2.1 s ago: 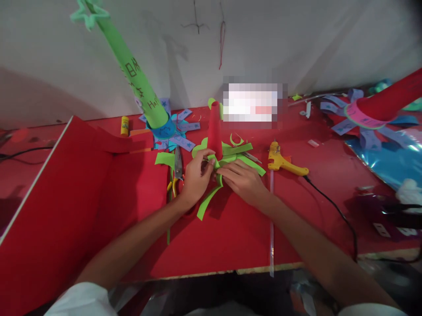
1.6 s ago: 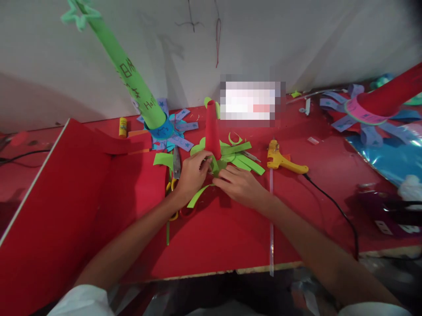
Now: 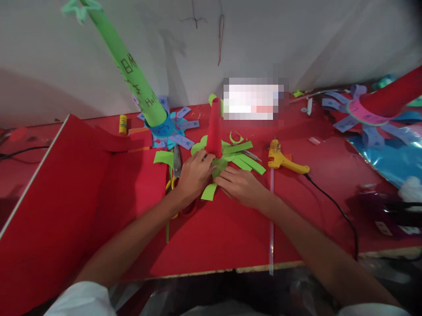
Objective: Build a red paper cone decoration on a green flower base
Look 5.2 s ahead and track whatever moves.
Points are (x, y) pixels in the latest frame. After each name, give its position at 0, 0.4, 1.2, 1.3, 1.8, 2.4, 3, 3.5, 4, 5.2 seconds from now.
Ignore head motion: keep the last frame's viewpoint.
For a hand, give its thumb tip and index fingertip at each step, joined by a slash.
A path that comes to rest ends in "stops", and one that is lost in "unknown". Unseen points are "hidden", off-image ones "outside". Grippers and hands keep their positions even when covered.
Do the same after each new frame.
green paper strip: (210, 190) (210, 191) (209, 191) (209, 191) (209, 190) (209, 190) (211, 191) (211, 191) (211, 192) (219, 178)
left hand: (213, 165)/(213, 161) (213, 166)/(214, 163) (214, 166)/(215, 163) (214, 166)/(215, 163) (215, 167)/(216, 163) (214, 166)/(214, 163) (218, 167)/(215, 163) (217, 167)/(217, 163) (214, 165)/(214, 164) (217, 169)/(221, 169)
right hand: (220, 181)/(219, 186) (221, 182)/(220, 187) (221, 183)/(220, 186) (221, 182)/(220, 186) (221, 183)/(220, 186) (220, 182)/(220, 186) (220, 182)/(219, 186) (220, 183)/(220, 186) (219, 185)/(220, 187) (288, 166)/(284, 154)

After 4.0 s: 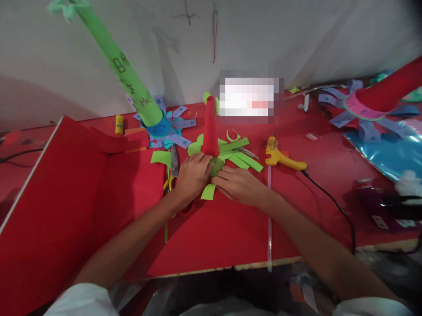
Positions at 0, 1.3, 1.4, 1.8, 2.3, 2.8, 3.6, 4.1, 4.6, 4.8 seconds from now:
yellow hot glue gun: (274, 154) (274, 154) (273, 154) (268, 150) (248, 153) (236, 170) (232, 169) (234, 168) (233, 168) (230, 169)
green paper strip: (209, 190) (216, 177) (216, 177) (216, 177) (217, 180) (217, 177) (215, 175) stops
left hand: (212, 164)/(211, 163) (214, 168)/(217, 167) (213, 167)/(216, 166) (213, 169)/(216, 168) (215, 174)/(218, 173) (220, 186)/(219, 188) (221, 184)/(218, 186) (226, 190)/(224, 186) (240, 186)/(253, 181) (242, 186)/(249, 185)
right hand: (216, 184)/(218, 186) (285, 163)/(281, 151) (282, 164)/(279, 153) (271, 153)/(270, 147) (252, 153)/(251, 152) (237, 163)/(241, 169) (236, 160)/(239, 167) (236, 161)/(238, 166) (235, 163)/(238, 170) (235, 164)/(238, 172)

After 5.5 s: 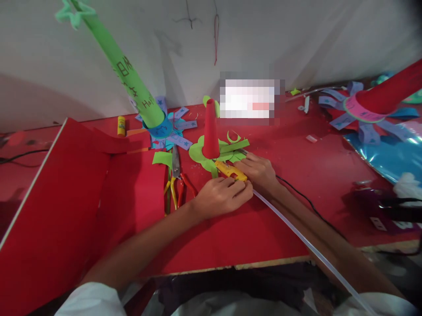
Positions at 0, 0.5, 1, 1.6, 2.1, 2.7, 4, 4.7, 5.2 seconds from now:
yellow hot glue gun: (232, 171) (232, 171) (232, 172) (233, 170) (235, 170) (244, 172) stops
left hand: (244, 185)/(248, 185) (244, 190)/(245, 180) (229, 189)/(228, 190) (230, 197)/(231, 174) (214, 168)/(215, 152) (210, 166)/(213, 154) (210, 174)/(212, 161) stops
right hand: (234, 167)/(240, 175) (234, 166)/(238, 170) (235, 164)/(239, 170) (236, 164)/(240, 170) (236, 164)/(241, 170) (242, 168)/(244, 170) stops

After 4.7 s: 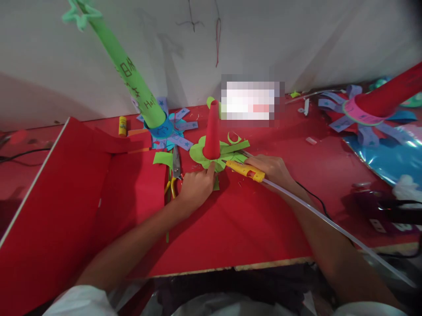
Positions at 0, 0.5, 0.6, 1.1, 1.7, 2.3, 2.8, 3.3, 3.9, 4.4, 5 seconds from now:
red paper cone on green flower base: (212, 137) (212, 137) (212, 137) (212, 138) (203, 127) (204, 138) (207, 140) stops
yellow hot glue gun: (247, 171) (247, 171) (247, 171) (250, 169) (255, 165) (248, 168) (242, 172) (230, 176) (229, 176) (234, 174) (233, 174)
green paper strip: (216, 182) (216, 182) (216, 182) (215, 179) (223, 127) hidden hidden (194, 134) stops
left hand: (212, 175)/(212, 162) (211, 175)/(212, 162) (211, 175)/(213, 163) (205, 144)/(199, 136) (210, 124)/(203, 116) (211, 140)/(205, 138) (216, 144)/(209, 135) (213, 151)/(208, 145) stops
right hand: (245, 169)/(247, 170) (245, 169)/(247, 170) (245, 169)/(247, 170) (246, 168)/(247, 168) (249, 165)/(248, 165) (247, 165)/(245, 165) (242, 168)/(242, 170) (233, 166)/(238, 173) (233, 167)/(238, 172) stops

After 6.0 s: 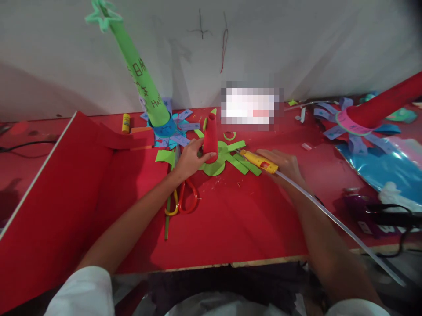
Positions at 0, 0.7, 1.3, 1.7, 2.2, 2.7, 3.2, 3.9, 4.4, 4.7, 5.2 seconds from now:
yellow hot glue gun: (260, 162) (269, 152) stops
green paper strip: (239, 165) (239, 165) (239, 165) (235, 162) (243, 157) (240, 154) (237, 153) (238, 168) (260, 152) (263, 157) (295, 159)
folded green paper strip: hidden hidden hidden hidden hidden hidden hidden (240, 162) (255, 175) (248, 186) (260, 184)
left hand: (215, 151)/(210, 146) (214, 150)/(210, 143) (215, 150)/(210, 144) (216, 150)/(210, 144) (215, 150)/(211, 142) (216, 150)/(211, 143) (207, 150)/(205, 149) (233, 164)/(227, 158) (242, 191)/(243, 193) (244, 195)/(244, 195) (250, 205)/(249, 200)
right hand: (259, 161)/(256, 157) (276, 161)/(269, 148) (240, 170)/(239, 164) (242, 167)/(236, 162) (255, 156)/(248, 155) (252, 155)/(251, 149) (251, 156)/(251, 152) (241, 166)/(240, 168) (260, 151)/(261, 155) (267, 148)/(270, 154) (298, 144)/(296, 155)

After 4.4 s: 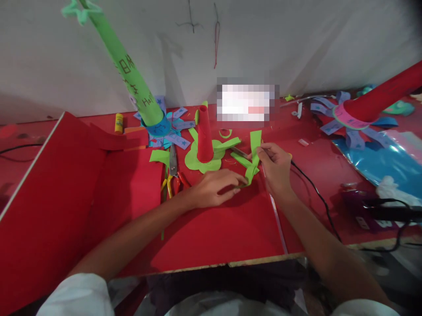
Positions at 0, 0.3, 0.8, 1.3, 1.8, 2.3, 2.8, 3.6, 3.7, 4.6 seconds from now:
green paper strip: (255, 149) (258, 155) (290, 156) (244, 197) (235, 199) (231, 206) (230, 203) (225, 201) (225, 201) (220, 200)
folded green paper strip: (251, 174) (244, 184) (256, 182) stops
left hand: (237, 190)/(239, 192) (240, 194)/(241, 194) (246, 204)/(245, 199) (206, 175)/(210, 169) (206, 165)/(203, 172) (206, 170)/(206, 174) (208, 166)/(206, 163) (204, 173)/(207, 171) (203, 172)/(206, 170) (206, 172)/(205, 166)
right hand: (255, 148)/(256, 153) (262, 145)/(265, 152) (293, 141)/(291, 151) (227, 172)/(237, 171) (227, 181)/(213, 184) (220, 183)/(211, 186) (219, 180)/(207, 177) (217, 179)/(207, 177) (217, 178)/(208, 177) (221, 173)/(211, 164)

